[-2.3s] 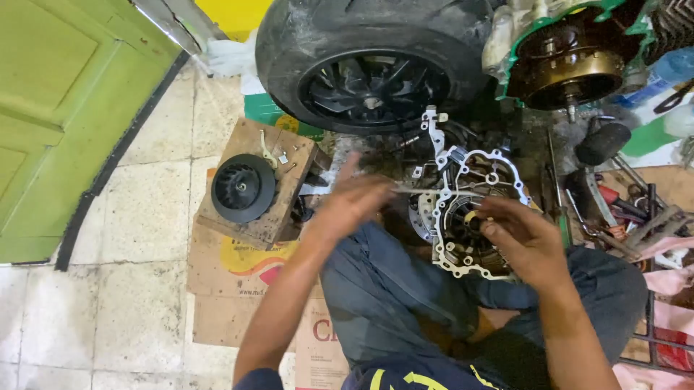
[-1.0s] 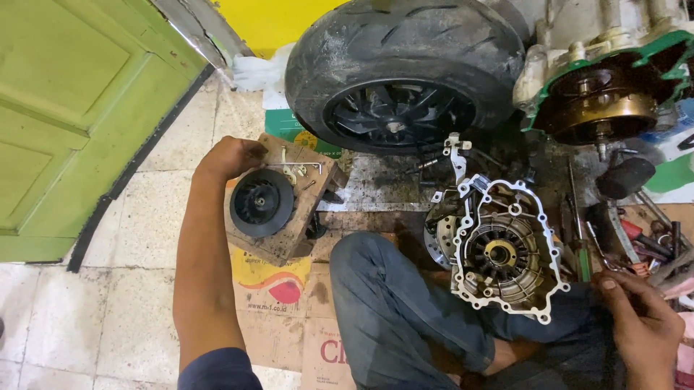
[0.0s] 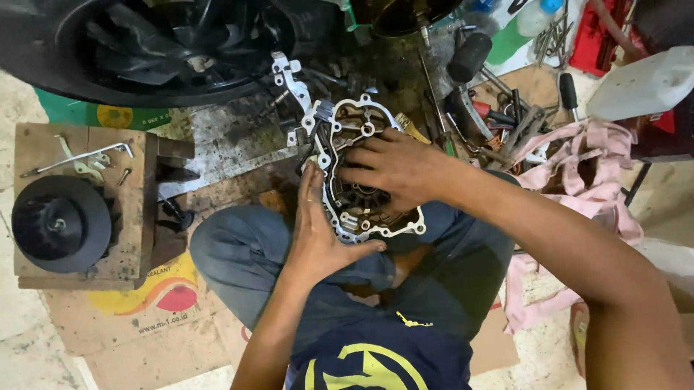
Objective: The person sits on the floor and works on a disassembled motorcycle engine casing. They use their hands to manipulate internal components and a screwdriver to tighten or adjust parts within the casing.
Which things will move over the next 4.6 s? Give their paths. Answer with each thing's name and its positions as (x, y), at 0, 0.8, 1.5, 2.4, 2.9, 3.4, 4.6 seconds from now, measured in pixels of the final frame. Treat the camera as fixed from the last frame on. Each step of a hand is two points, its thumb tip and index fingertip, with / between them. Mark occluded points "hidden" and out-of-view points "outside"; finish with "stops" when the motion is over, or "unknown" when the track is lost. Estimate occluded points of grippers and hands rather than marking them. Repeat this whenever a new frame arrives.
round black stator coil: (361, 185) (376, 176) (375, 173) (371, 173) (370, 173) (366, 178) hidden
left hand: (383, 244)/(321, 168) (384, 231)/(318, 171) (336, 206)/(312, 166) (331, 206)/(320, 168) (334, 200)/(307, 158) (320, 209)/(304, 174) (324, 209)/(310, 176)
right hand: (386, 208)/(342, 170) (380, 209)/(350, 163) (359, 199)/(352, 147) (344, 199)/(362, 157) (348, 194)/(359, 161) (345, 188)/(346, 151) (327, 188)/(342, 190)

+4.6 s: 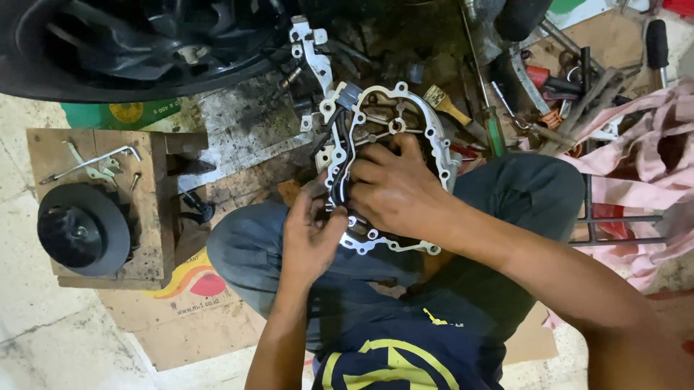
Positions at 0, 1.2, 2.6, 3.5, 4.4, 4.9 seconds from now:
left hand: (343, 213)/(326, 173) (341, 214)/(331, 181) (339, 204)/(332, 175) (349, 202)/(328, 169) stops
right hand: (344, 194)/(362, 195) (356, 212)/(367, 205) (353, 208)/(364, 196) (353, 185)/(361, 191) (425, 217)/(378, 167) (427, 208)/(375, 184)

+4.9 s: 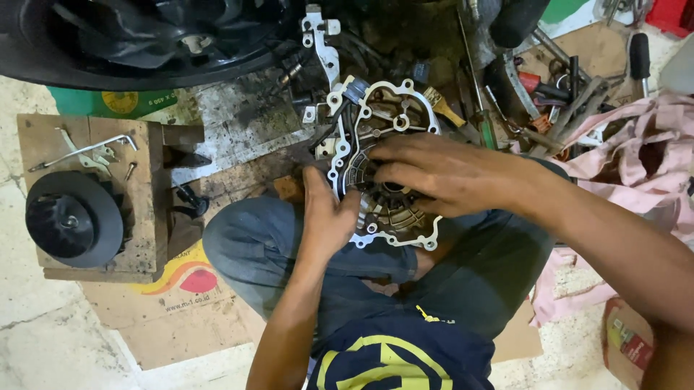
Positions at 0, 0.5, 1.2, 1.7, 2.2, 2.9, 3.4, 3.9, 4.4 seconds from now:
silver engine casing cover: (386, 166) (390, 168) (385, 170) (386, 168) (386, 168) (389, 166) (390, 165) (404, 165) (404, 165)
left hand: (350, 195)/(328, 159) (352, 199)/(333, 164) (348, 197)/(333, 167) (350, 198)/(328, 170) (353, 199)/(333, 166) (344, 204)/(348, 186) (341, 197)/(350, 177) (312, 206)/(304, 168) (313, 210)/(305, 176)
right hand: (424, 202)/(375, 175) (426, 201)/(380, 183) (393, 218)/(383, 148) (400, 216)/(381, 150) (391, 218)/(378, 148) (398, 211)/(375, 156) (403, 212)/(378, 160) (478, 212)/(496, 132) (533, 176)/(554, 150)

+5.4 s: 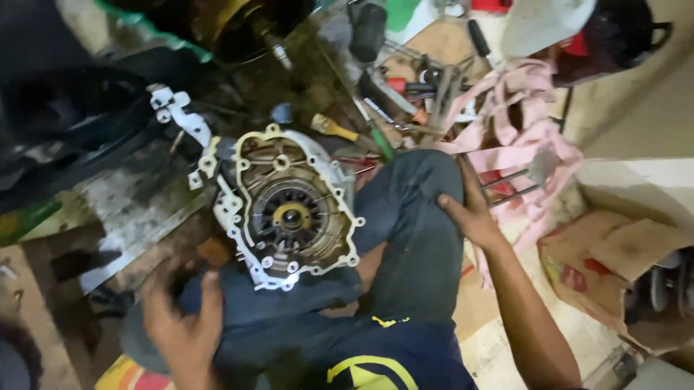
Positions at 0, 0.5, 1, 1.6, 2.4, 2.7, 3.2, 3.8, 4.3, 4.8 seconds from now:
silver engine casing cover: (287, 206) (287, 206) (287, 206) (254, 217) (262, 222) (260, 224) (256, 226) (263, 227) (258, 222) (254, 225)
wooden-handled screwdriver: hidden hidden (415, 142) (431, 126) (206, 193) (209, 202) (205, 195) (240, 223) (215, 224) (218, 209)
right hand: (436, 198)/(456, 157) (461, 193)/(462, 181) (420, 151)/(428, 132) (429, 143)/(434, 123) (170, 201)/(178, 193) (172, 211)/(177, 190) (171, 206)/(169, 193) (204, 223)/(195, 218) (174, 223)/(168, 220) (167, 211)/(175, 201)

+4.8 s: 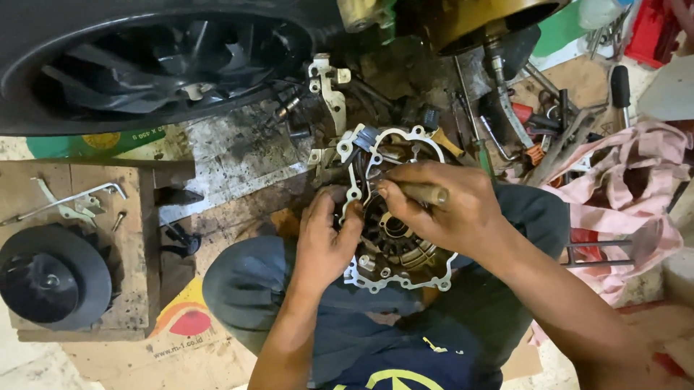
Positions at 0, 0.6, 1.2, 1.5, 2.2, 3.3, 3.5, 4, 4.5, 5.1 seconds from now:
wooden-handled screwdriver: (410, 192) (397, 188) (419, 187) (425, 191) (424, 201) (409, 210) (418, 194) (423, 181) (404, 198) (409, 199)
right hand: (384, 184)/(389, 174) (373, 182)/(376, 179) (395, 185)/(391, 184) (399, 186)/(397, 183) (396, 196)/(394, 193) (385, 198)/(385, 199) (389, 192)/(392, 200) (399, 186)/(400, 190) (376, 196)/(392, 203) (382, 195)/(395, 204)

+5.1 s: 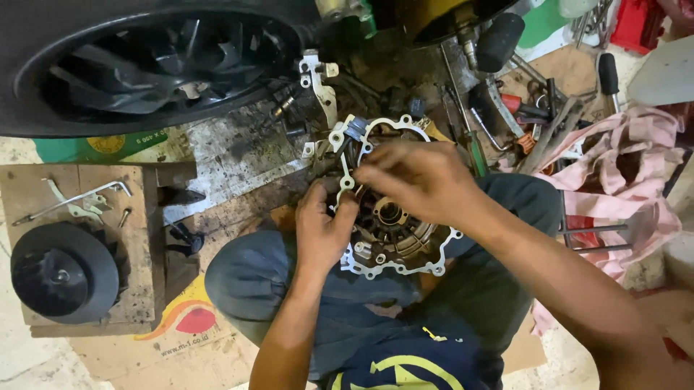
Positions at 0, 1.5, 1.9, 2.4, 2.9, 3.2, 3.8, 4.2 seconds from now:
wooden-handled screwdriver: (390, 177) (361, 196) (385, 193) (366, 220) (349, 208) (376, 209) (348, 224) (356, 197)
left hand: (348, 192)/(349, 188) (337, 223)/(342, 197) (336, 229)/(341, 200) (340, 225)/(337, 188) (340, 225)/(342, 191) (339, 231)/(342, 194) (354, 233)/(344, 193) (341, 232)/(347, 205)
right hand: (365, 173)/(377, 182) (339, 192)/(345, 195) (359, 194)/(365, 200) (344, 214)/(349, 215) (340, 210)/(345, 207) (351, 212)/(363, 213) (333, 223)/(337, 217) (340, 210)/(347, 206)

